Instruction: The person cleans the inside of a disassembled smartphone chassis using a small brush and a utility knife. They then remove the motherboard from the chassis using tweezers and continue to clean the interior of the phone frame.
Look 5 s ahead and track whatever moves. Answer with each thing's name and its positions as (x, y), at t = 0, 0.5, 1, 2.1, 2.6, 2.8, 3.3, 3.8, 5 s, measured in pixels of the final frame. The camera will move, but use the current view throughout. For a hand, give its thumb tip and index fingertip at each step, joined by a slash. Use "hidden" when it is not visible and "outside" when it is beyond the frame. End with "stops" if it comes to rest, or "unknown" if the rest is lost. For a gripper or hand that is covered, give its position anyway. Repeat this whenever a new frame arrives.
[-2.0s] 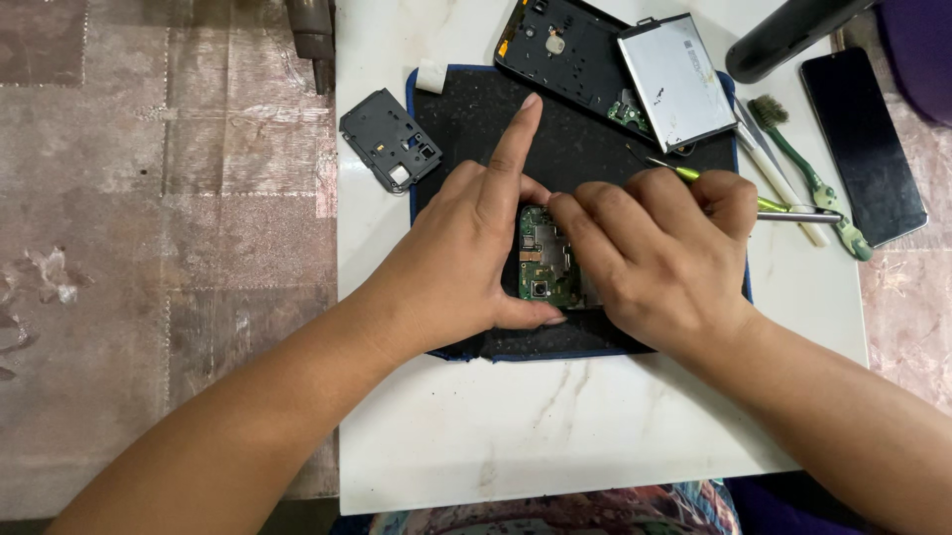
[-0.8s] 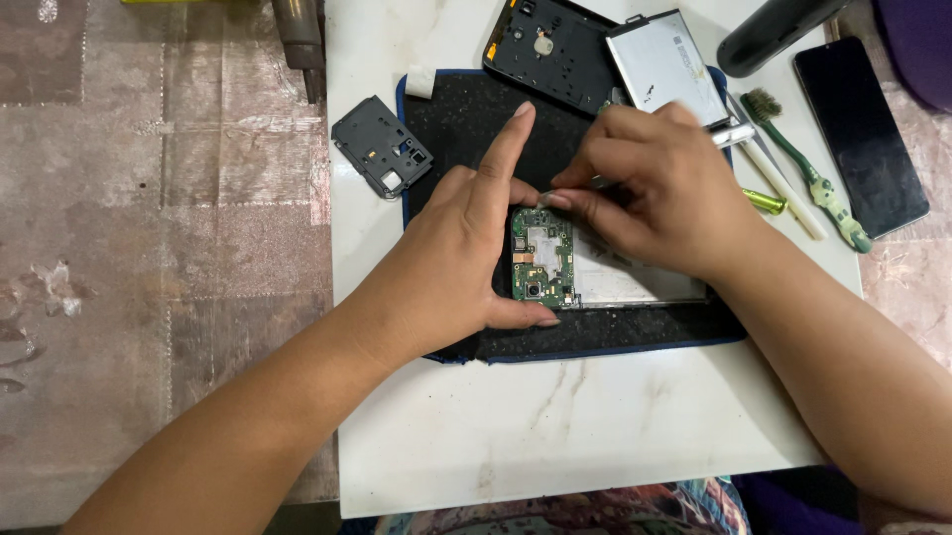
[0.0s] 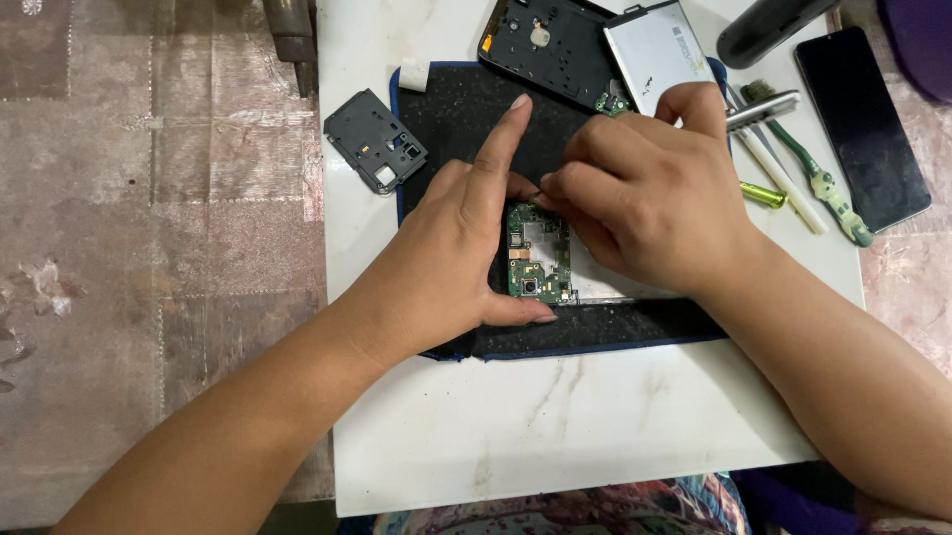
green motherboard: (538, 254) (540, 255) (545, 257) (596, 149) stops
silver phone chassis: (598, 282) (611, 275) (619, 264) (614, 265) (581, 293) (561, 296) (552, 297) stops
silver utility knife: (744, 114) (724, 114) (657, 144) (668, 131) (748, 190) (735, 203) (741, 217) (749, 212) (736, 223)
left hand: (554, 322)/(515, 103) (552, 321)/(518, 106) (542, 323)/(544, 204) (550, 340)/(547, 137) (554, 357)/(539, 147) (553, 359)/(544, 149) (552, 364)/(543, 156) stops
right hand: (551, 198)/(581, 203) (559, 206)/(570, 193) (581, 235)/(603, 144) (612, 157)/(639, 76) (577, 260)/(568, 239) (567, 275)/(554, 258) (563, 282)/(541, 262) (574, 283)/(554, 266) (558, 281)/(549, 267)

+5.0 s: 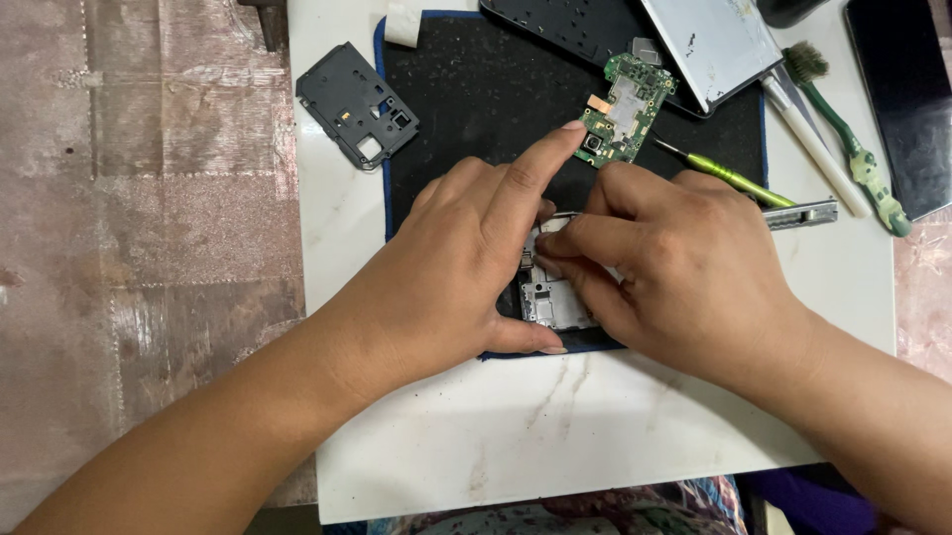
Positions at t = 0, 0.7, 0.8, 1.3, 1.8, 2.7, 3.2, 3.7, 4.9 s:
silver phone chassis: (562, 299) (578, 302) (579, 302) (553, 268) (598, 290) (598, 290) (598, 290) (601, 286) (572, 301)
silver utility knife: (788, 217) (766, 206) (764, 207) (732, 172) (892, 177) (806, 161) (797, 165) (861, 166) (864, 219)
left hand: (563, 360)/(570, 127) (565, 362)/(573, 128) (564, 362)/(571, 128) (566, 359)/(571, 130) (569, 260)/(554, 225) (341, 116)/(295, 109) (499, 244)/(474, 118) (547, 347)/(546, 199) (551, 351)/(554, 235)
right hand: (571, 271)/(563, 255) (561, 273)/(565, 247) (561, 274)/(565, 252) (571, 311)/(569, 298) (602, 222)/(608, 212) (598, 223)/(551, 235) (579, 229)/(566, 217) (603, 224)/(602, 217) (608, 272)/(578, 248)

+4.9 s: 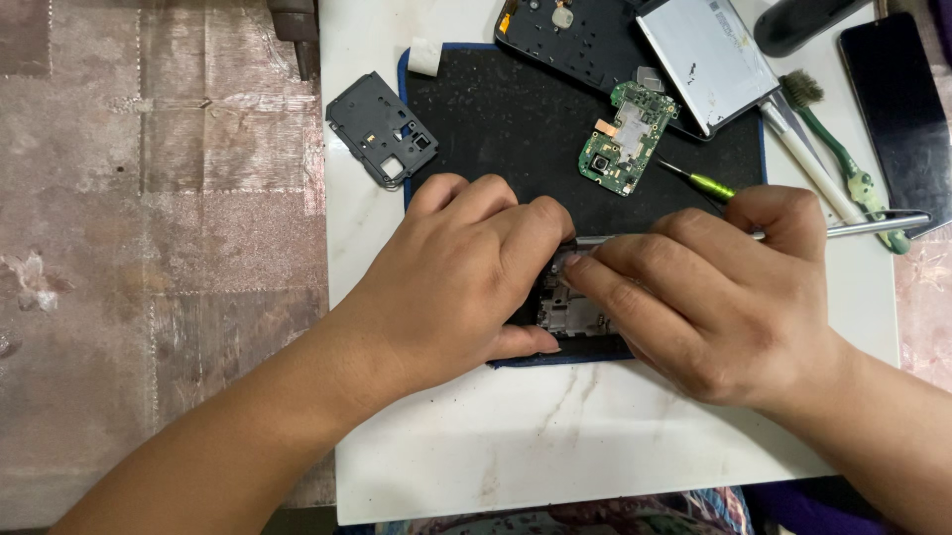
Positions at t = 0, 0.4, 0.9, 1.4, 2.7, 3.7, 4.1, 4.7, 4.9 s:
silver phone chassis: (576, 308) (556, 294) (585, 301) (615, 299) (641, 283) (545, 280) (557, 252) stops
silver utility knife: (848, 227) (802, 248) (764, 154) (749, 147) (653, 220) (740, 239) (889, 248) (864, 299) (838, 346)
left hand: (557, 358)/(559, 245) (549, 348)/(546, 208) (555, 351)/(533, 216) (562, 358)/(534, 226) (549, 330)/(575, 172) (582, 340)/(550, 184) (574, 331)/(584, 254) (577, 327)/(578, 254) (576, 321)/(577, 248)
right hand: (610, 280)/(580, 257) (582, 272)/(558, 243) (594, 259)/(563, 247) (580, 254)/(563, 242) (627, 258)/(632, 204) (672, 245)/(661, 200) (637, 247)/(640, 232) (640, 275)/(626, 237) (627, 258)/(636, 264)

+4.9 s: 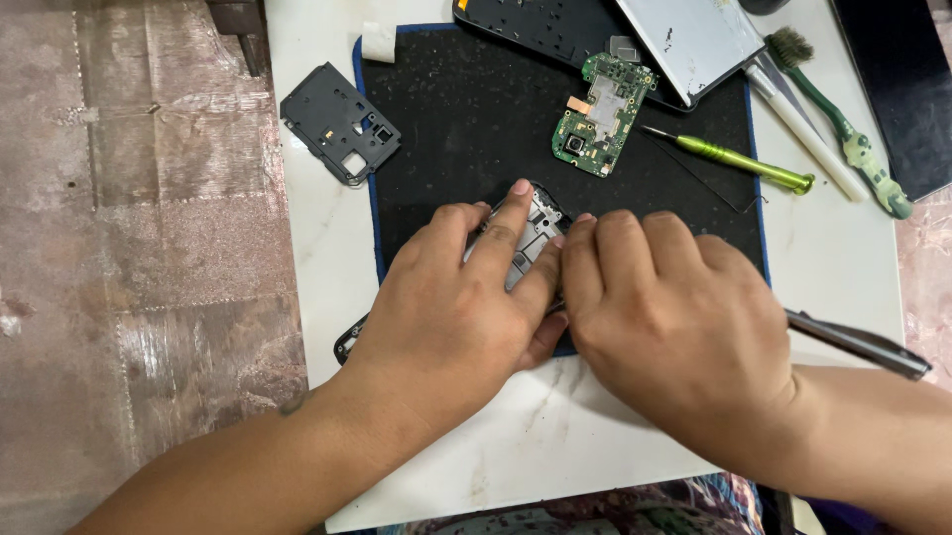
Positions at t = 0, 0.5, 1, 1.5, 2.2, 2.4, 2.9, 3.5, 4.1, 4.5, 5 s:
silver phone chassis: (525, 250) (524, 254) (528, 253) (563, 276) (505, 328) (505, 328) (505, 328) (505, 328) (505, 328) (505, 328) (525, 266)
silver utility knife: (833, 336) (843, 222) (833, 215) (830, 200) (825, 184) (823, 180) (663, 244) hidden hidden hidden (693, 240)
tiny square earpiece speaker: hidden hidden hidden hidden (549, 256) (581, 292) (559, 259) (584, 283) (592, 295) (592, 294) (652, 250)
left hand: (555, 317)/(551, 240) (551, 322)/(551, 245) (555, 330)/(563, 228) (571, 314)/(558, 220) (554, 279)/(547, 243) (553, 298)/(564, 270) (534, 267)/(539, 255) (544, 282)/(552, 272) (553, 298)/(566, 275) (561, 322)/(560, 280) (520, 330)/(535, 210)
right hand: (604, 247)/(614, 253) (615, 247)/(601, 229) (599, 245)/(601, 232) (607, 244)/(602, 223) (630, 247)/(615, 231) (635, 295)/(618, 282) (617, 288)/(622, 236) (604, 311)/(608, 274) (604, 321)/(610, 284) (604, 323)/(606, 282) (677, 267)/(668, 241)

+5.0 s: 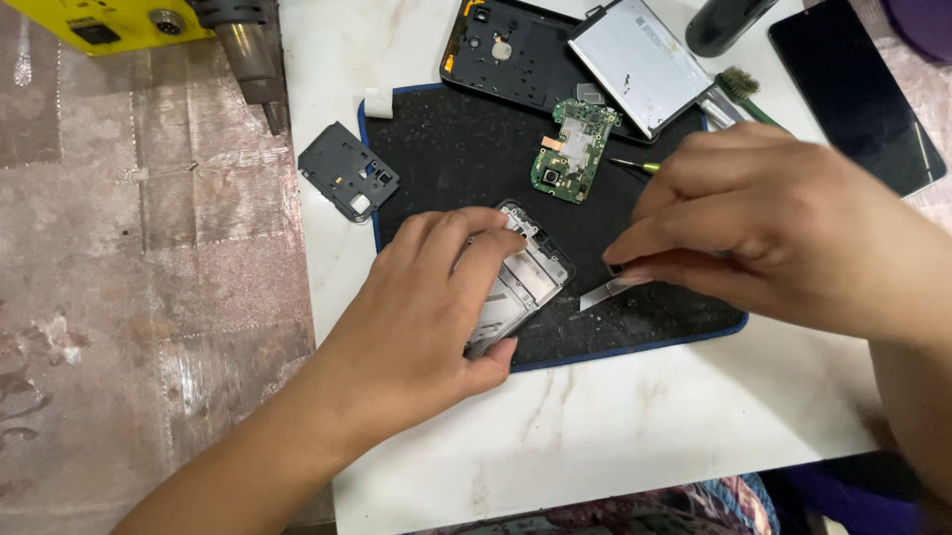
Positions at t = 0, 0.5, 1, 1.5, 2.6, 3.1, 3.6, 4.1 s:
silver phone chassis: (506, 290) (493, 265) (385, 286) stops
green toothbrush: (756, 108) (756, 108) (756, 108) (756, 108) (618, 284) (628, 297) stops
tiny square earpiece speaker: (613, 269) (567, 275) (568, 274) (568, 274) hidden hidden hidden hidden
left hand: (509, 349)/(514, 240) (481, 349)/(506, 265) (525, 331)/(554, 280) (522, 343)/(557, 280) (520, 335)/(546, 276) stops
right hand: (643, 284)/(631, 261) (586, 291)/(575, 264) (794, 143)/(797, 120) (875, 113)/(867, 90) (703, 363)/(620, 293) (694, 371)/(619, 299) (710, 371)/(618, 299) (700, 372)/(623, 310)

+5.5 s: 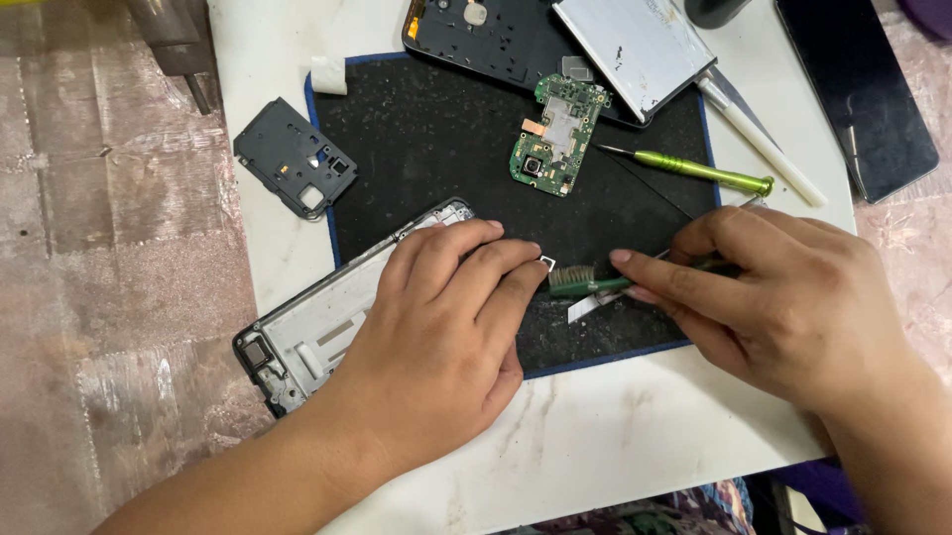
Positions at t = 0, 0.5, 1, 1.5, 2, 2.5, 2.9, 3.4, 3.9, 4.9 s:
green toothbrush: (654, 278) (647, 260) (660, 278) (665, 272) (662, 265) (696, 222) (638, 219) (640, 223) (679, 160) (645, 200)
tiny square earpiece speaker: (546, 263) (548, 268) (549, 276) (551, 284) (554, 280) (560, 279) (558, 278) (556, 277) (554, 277) (548, 270)
left hand: (507, 343)/(535, 266) (511, 354)/(537, 278) (527, 347)/(537, 296) (524, 348)/(537, 304) (517, 329)/(535, 287) (501, 350)/(544, 291) (501, 352)/(544, 291) (504, 352)/(544, 298) (506, 343)/(539, 295) (512, 323)/(532, 289)
right hand: (645, 298)/(625, 266) (652, 278)/(634, 237) (687, 301)/(618, 270) (683, 294)/(616, 266) (697, 283)/(643, 246) (669, 284)/(655, 259) (609, 278)/(630, 247) (608, 267)/(625, 241) (659, 185)/(678, 164) (628, 232)/(640, 206)

